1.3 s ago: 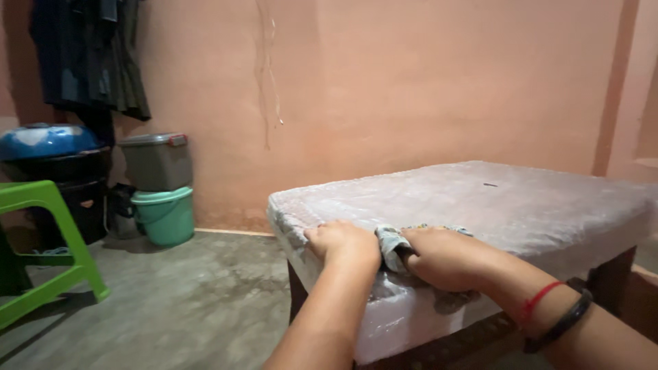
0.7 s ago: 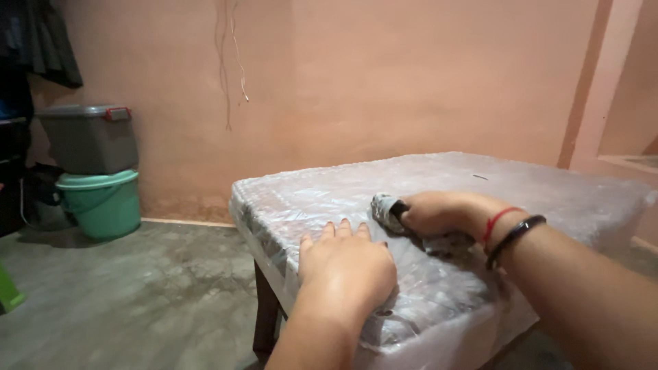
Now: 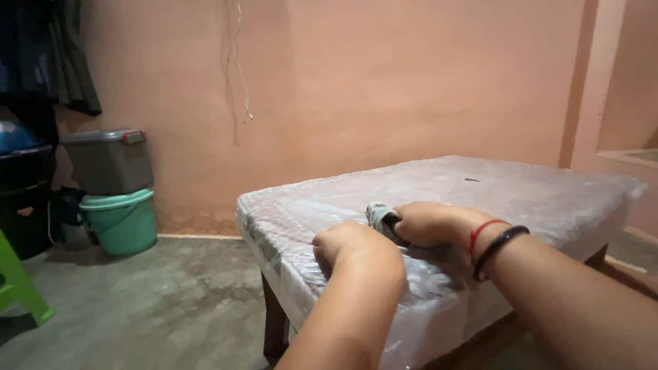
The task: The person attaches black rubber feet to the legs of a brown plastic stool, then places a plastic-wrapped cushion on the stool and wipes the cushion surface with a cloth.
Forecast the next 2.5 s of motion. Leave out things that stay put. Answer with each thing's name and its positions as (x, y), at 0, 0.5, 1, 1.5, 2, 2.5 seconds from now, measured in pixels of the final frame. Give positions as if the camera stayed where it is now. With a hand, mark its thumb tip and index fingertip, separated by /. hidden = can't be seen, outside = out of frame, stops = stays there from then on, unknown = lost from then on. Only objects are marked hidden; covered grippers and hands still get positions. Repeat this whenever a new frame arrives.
grey patterned cloth: (386, 222) (416, 233) (427, 214) (423, 207) (435, 219) (402, 230)
left hand: (381, 275)/(365, 265) (391, 249)/(375, 222) (415, 254)/(391, 233) (442, 256)/(415, 274) (446, 261)/(407, 263) (387, 263)/(365, 268)
right hand: (403, 230)/(395, 232) (435, 244)/(425, 244) (439, 219)/(439, 225) (432, 213)/(434, 218) (452, 228)/(443, 228) (422, 241)/(418, 243)

